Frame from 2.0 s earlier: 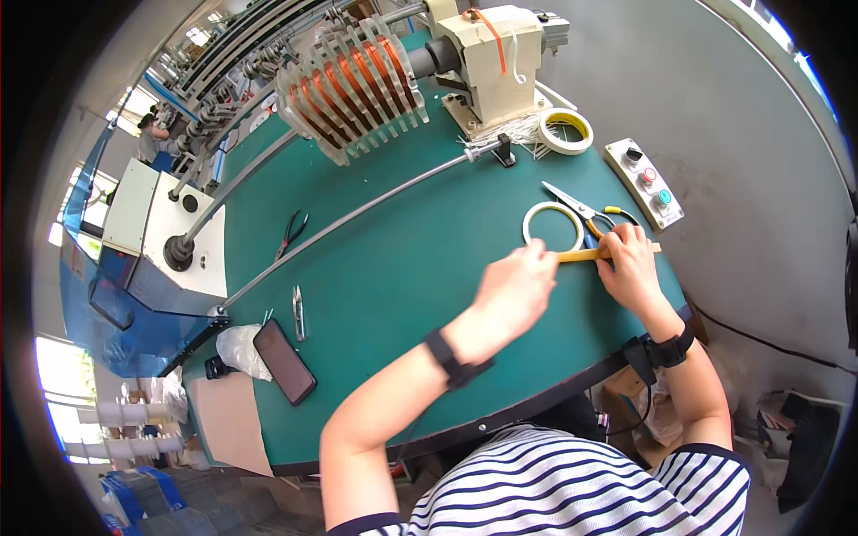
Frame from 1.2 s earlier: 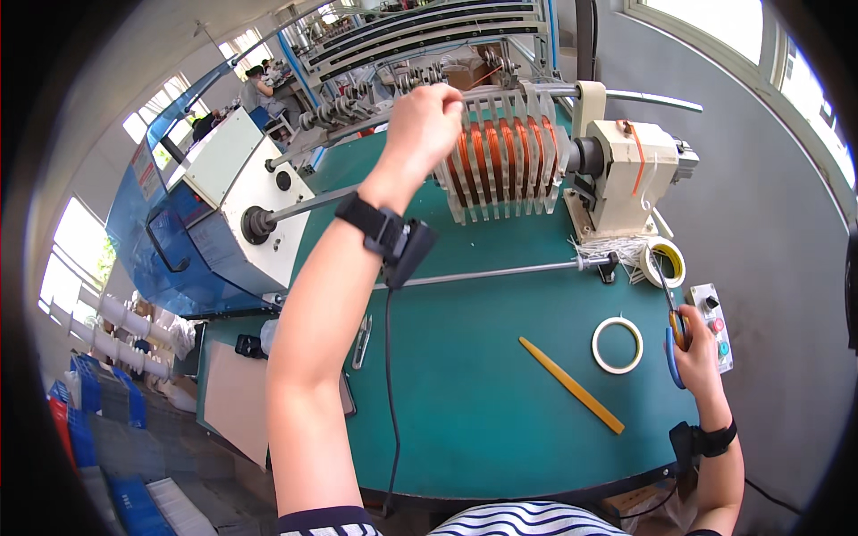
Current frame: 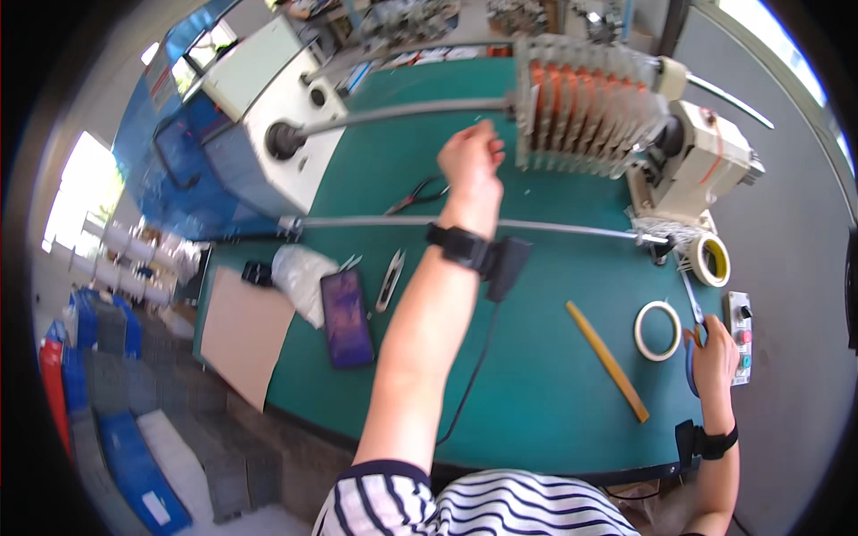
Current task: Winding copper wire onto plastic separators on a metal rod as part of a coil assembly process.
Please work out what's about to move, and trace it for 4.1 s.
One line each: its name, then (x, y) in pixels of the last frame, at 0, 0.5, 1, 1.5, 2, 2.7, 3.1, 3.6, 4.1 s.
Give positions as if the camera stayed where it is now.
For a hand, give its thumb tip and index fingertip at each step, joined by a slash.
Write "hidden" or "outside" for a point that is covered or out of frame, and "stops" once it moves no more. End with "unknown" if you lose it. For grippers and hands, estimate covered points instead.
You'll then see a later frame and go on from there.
yellow flat tapered stick: (609, 362) (609, 362) (639, 353) (622, 386) (687, 363) (651, 389) (640, 384) (650, 379) (658, 374)
scissors with blue and yellow handles: (700, 324) (685, 367) stops
left hand: (488, 122)/(484, 125) (529, 275)/(526, 281) (296, 347)/(302, 343) (313, 340)/(317, 329) (307, 355)/(306, 342) outside outside outside outside
right hand: (694, 335)/(708, 320) (616, 347)/(622, 336) (635, 314)/(643, 320) (627, 347)/(630, 318) (657, 350)/(644, 322) (649, 367)/(630, 353) (637, 365)/(619, 354) (642, 360)/(624, 353) (640, 357)/(624, 350)

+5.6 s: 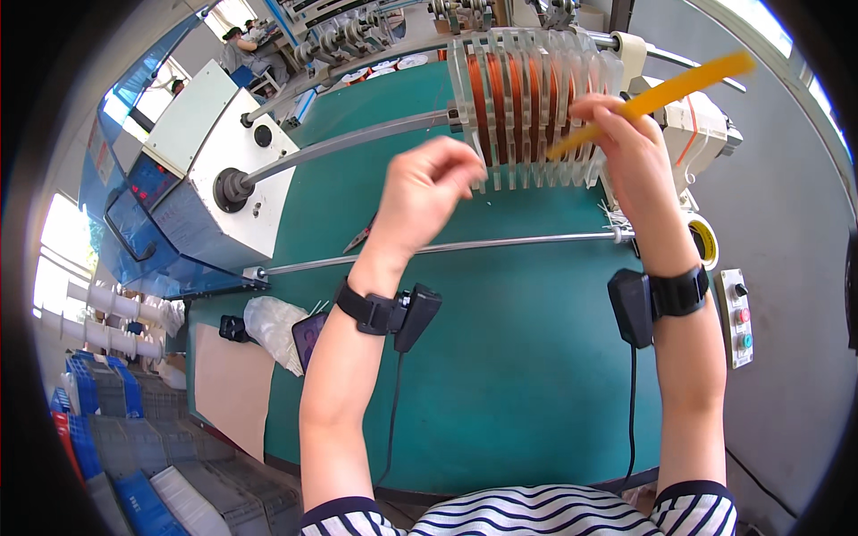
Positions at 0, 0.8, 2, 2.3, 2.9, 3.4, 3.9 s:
yellow flat tapered stick: (649, 102) (548, 314) stops
narrow white tape strip: hidden (431, 155) (438, 146) (437, 145) (486, 203) (492, 192) (465, 141)
left hand: (471, 168)/(475, 166) (395, 176)/(398, 175) (409, 171)/(410, 170) (396, 156)/(396, 159) (477, 308)/(475, 301) (481, 151)/(480, 158) (454, 149)/(455, 143)
right hand: (602, 102)/(578, 105) (582, 196)/(588, 190) (622, 185)/(622, 186) (670, 172)/(672, 165) (615, 134)/(621, 132) stops

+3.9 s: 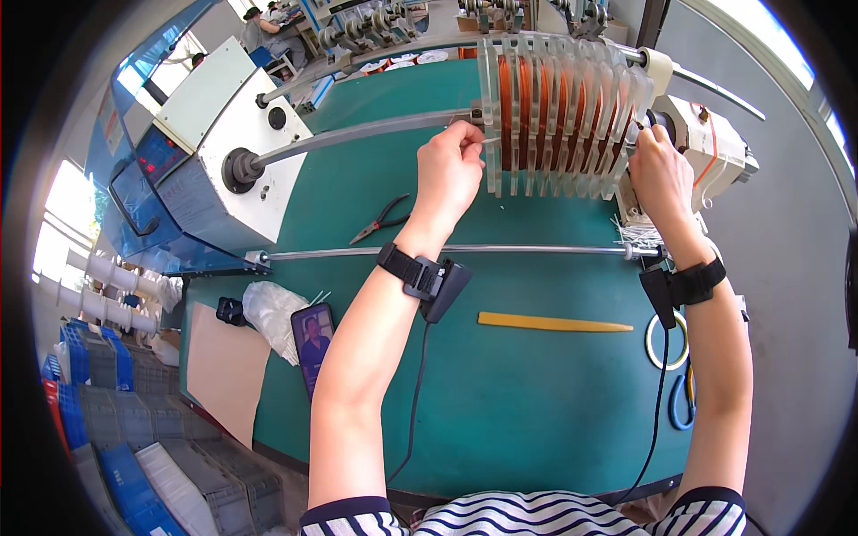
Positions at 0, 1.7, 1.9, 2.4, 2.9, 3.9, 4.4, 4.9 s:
yellow flat tapered stick: (554, 323) (554, 323) (554, 323) (607, 314) (588, 238) (689, 287) (694, 124) (668, 256)
narrow white tape strip: (489, 141) (473, 143) (486, 149) (490, 147) (530, 143) (516, 147) (615, 171) (587, 148)
left hand: (477, 147)/(479, 141) (441, 153)/(442, 154) (465, 168)/(466, 167) (484, 169)/(484, 166) (550, 167)/(553, 155) (638, 197)/(626, 185) (616, 177)/(611, 175) (564, 150)/(554, 152)
right hand: (639, 147)/(646, 148) (707, 221)/(710, 220) (630, 309)/(628, 301) (621, 284)/(619, 278) (546, 182)/(545, 172) (671, 222)/(671, 215) (667, 104)/(647, 87) (644, 195)/(645, 186)

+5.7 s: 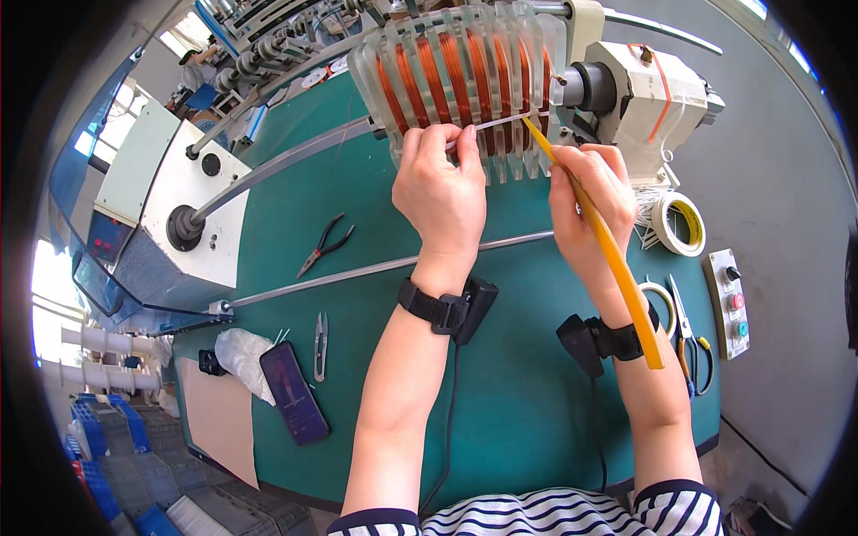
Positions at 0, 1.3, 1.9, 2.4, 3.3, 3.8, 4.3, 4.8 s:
yellow flat tapered stick: (602, 234) (551, 238) (568, 239) (592, 238) (548, 241) (550, 236) (556, 232) (550, 235)
narrow white tape strip: (499, 122) (477, 124) (476, 123) (475, 125) (474, 124) (469, 125) (464, 126) (432, 144)
left hand: (467, 131)/(457, 137) (454, 135)/(444, 142) (447, 135)/(439, 139) (448, 136)/(440, 142) (453, 133)/(445, 139) (448, 134)/(441, 140) (423, 151)/(410, 141) (436, 152)/(421, 145)
right hand: (559, 168)/(556, 154) (510, 171)/(504, 154) (525, 175)/(521, 160) (547, 169)/(544, 153) (501, 172)/(498, 157) (499, 174)/(495, 159) (498, 170)/(494, 155) (495, 179)/(489, 162)

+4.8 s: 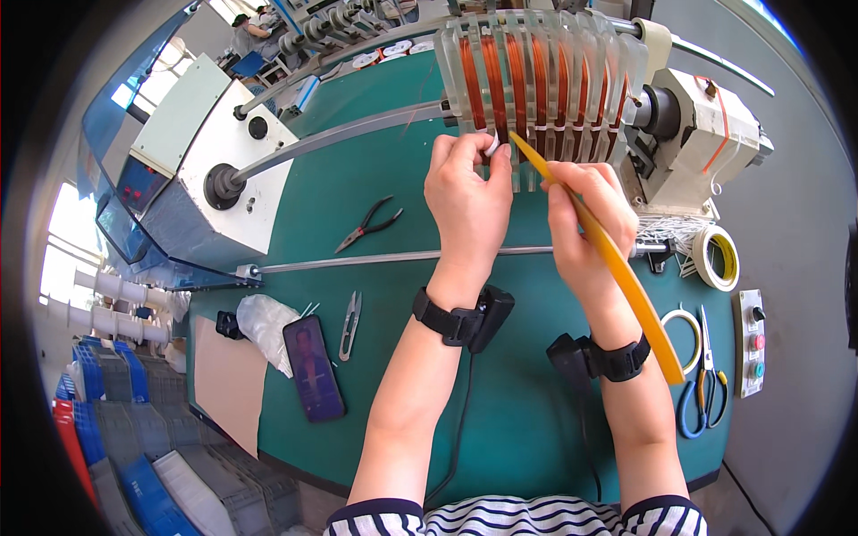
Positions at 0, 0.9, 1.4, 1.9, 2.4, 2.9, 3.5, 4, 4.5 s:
yellow flat tapered stick: (607, 249) (619, 231) (591, 240) (617, 245) (648, 256) (620, 334) stops
small metal thread snips: (350, 326) (350, 326) (350, 326) (350, 326) (350, 326) (350, 326) (442, 329) (536, 329) (603, 300)
narrow white tape strip: (499, 141) (523, 129) (516, 127) (536, 127) stops
left hand: (501, 149)/(488, 139) (533, 153)/(530, 142) (519, 155)/(513, 144) (514, 136)/(512, 135) (527, 139)/(516, 135) (471, 262)/(443, 244) (418, 317)/(416, 298) (534, 326)/(537, 291) (572, 192)/(556, 149)
right hand: (561, 185)/(559, 168) (555, 159)/(548, 149) (553, 173)/(548, 158) (569, 176)/(568, 163) (602, 192)/(601, 177) (647, 336)/(653, 301) (513, 348)/(511, 342) (548, 304)/(534, 299) (594, 259)/(584, 260)

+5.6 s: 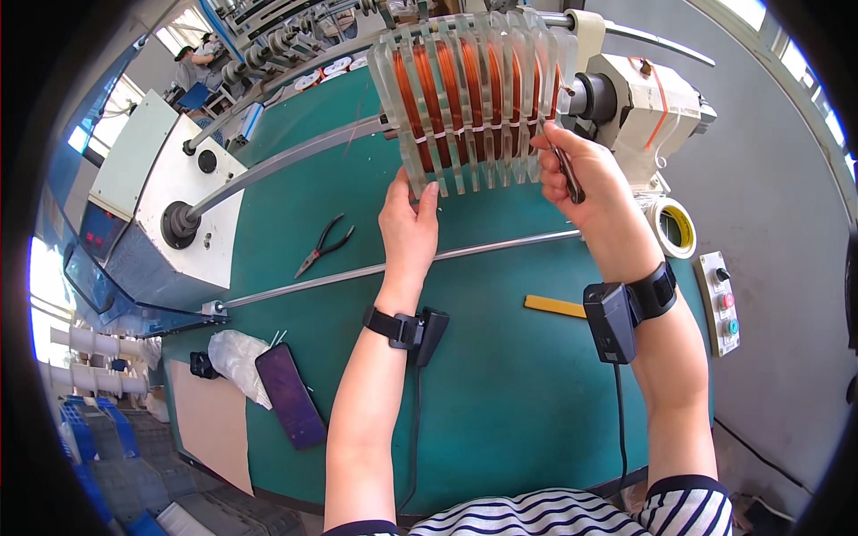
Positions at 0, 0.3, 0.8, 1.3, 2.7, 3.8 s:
small metal thread snips: (563, 166) (551, 163) (533, 174) (502, 176) (410, 297) (393, 340)
copper coil assembly with clear separators on metal rod: (472, 103) (476, 103) (481, 104) (482, 103) (481, 103) (516, 254)
narrow white tape strip: (477, 129) (477, 129) (477, 129) (477, 129) (477, 129) (528, 283)
left hand: (433, 187)/(417, 163) (434, 185)/(418, 163) (435, 187)/(417, 162) (437, 186)/(416, 162) (369, 152)/(346, 131) (351, 262)/(349, 260)
right hand: (550, 125)/(541, 146) (538, 126)/(529, 145) (516, 130)/(507, 152) (487, 134)/(479, 156) (436, 271)/(453, 267) (623, 280)/(607, 211)

